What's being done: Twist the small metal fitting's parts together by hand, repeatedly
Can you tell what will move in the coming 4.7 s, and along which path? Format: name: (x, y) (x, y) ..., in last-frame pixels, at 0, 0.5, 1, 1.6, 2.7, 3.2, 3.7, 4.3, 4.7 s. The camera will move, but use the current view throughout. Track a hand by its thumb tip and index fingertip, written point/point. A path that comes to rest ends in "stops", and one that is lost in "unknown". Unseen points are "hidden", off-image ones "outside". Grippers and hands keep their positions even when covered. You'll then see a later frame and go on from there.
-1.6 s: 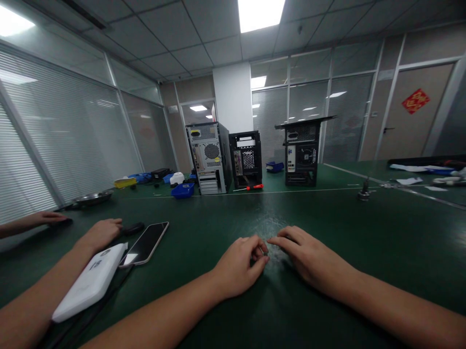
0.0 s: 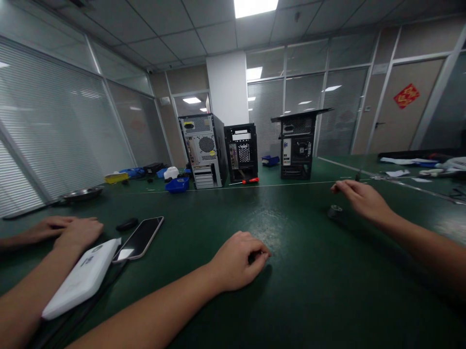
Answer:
small cylindrical metal fitting: (334, 211) (331, 211) (329, 210) (330, 210) (329, 214) (322, 212) (276, 245) (274, 236) (277, 256)
left hand: (267, 258)/(271, 260) (267, 258)/(271, 260) (266, 259)/(271, 261) (266, 260)/(270, 262) (267, 260)/(269, 262) (266, 259)/(269, 263) (268, 254)/(265, 256) (262, 246)/(260, 254) (272, 262)/(271, 260)
right hand: (337, 185)/(332, 191) (328, 202)/(326, 201) (331, 204)/(327, 201) (329, 206)/(329, 206) (329, 208)/(329, 213) (327, 218)/(315, 206) (283, 253)/(267, 240) (282, 246)/(266, 234) (276, 270)/(269, 256)

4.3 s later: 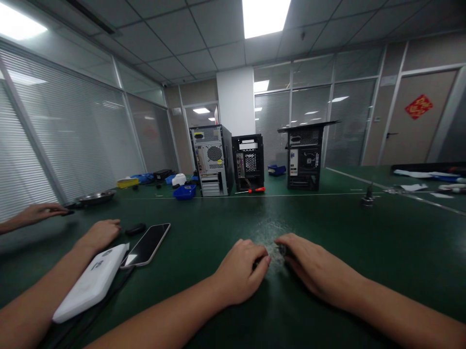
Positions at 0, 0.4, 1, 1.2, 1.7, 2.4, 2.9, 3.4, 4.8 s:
small cylindrical metal fitting: (282, 250) (286, 272) (287, 276) (285, 273) hidden hidden (345, 224) hidden (341, 224)
left hand: (270, 261)/(267, 269) (280, 278)/(279, 275) (280, 280)/(277, 280) (280, 278)/(274, 282) (274, 271)/(283, 269) (273, 272)/(280, 272) stops
right hand: (290, 261)/(274, 247) (284, 287)/(277, 271) (284, 283)/(280, 277) (283, 278)/(279, 276) (325, 216)/(325, 221) (334, 210)/(333, 210) (344, 210)/(347, 210) unknown

